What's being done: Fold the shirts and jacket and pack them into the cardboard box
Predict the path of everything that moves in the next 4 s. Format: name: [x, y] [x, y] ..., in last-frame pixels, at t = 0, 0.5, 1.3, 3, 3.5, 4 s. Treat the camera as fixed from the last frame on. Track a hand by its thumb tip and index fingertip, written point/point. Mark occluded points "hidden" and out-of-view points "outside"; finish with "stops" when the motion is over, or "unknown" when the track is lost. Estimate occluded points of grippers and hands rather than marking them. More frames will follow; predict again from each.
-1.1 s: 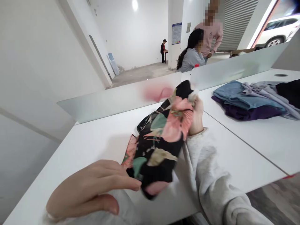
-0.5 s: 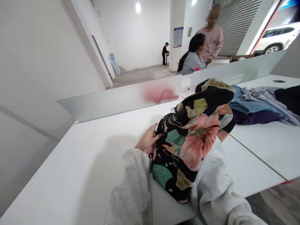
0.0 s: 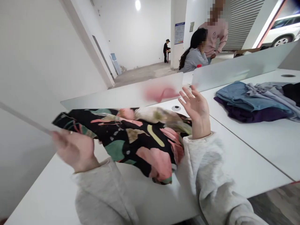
black floral shirt: [134, 139] [148, 150] [153, 144] [141, 172] [149, 186] [151, 169]
left hand: [59, 128]/[75, 113] [98, 120]/[133, 107] [125, 120]/[117, 123] unknown
right hand: [192, 87]/[186, 86] [137, 122]/[133, 113] [161, 112]/[159, 110] unknown

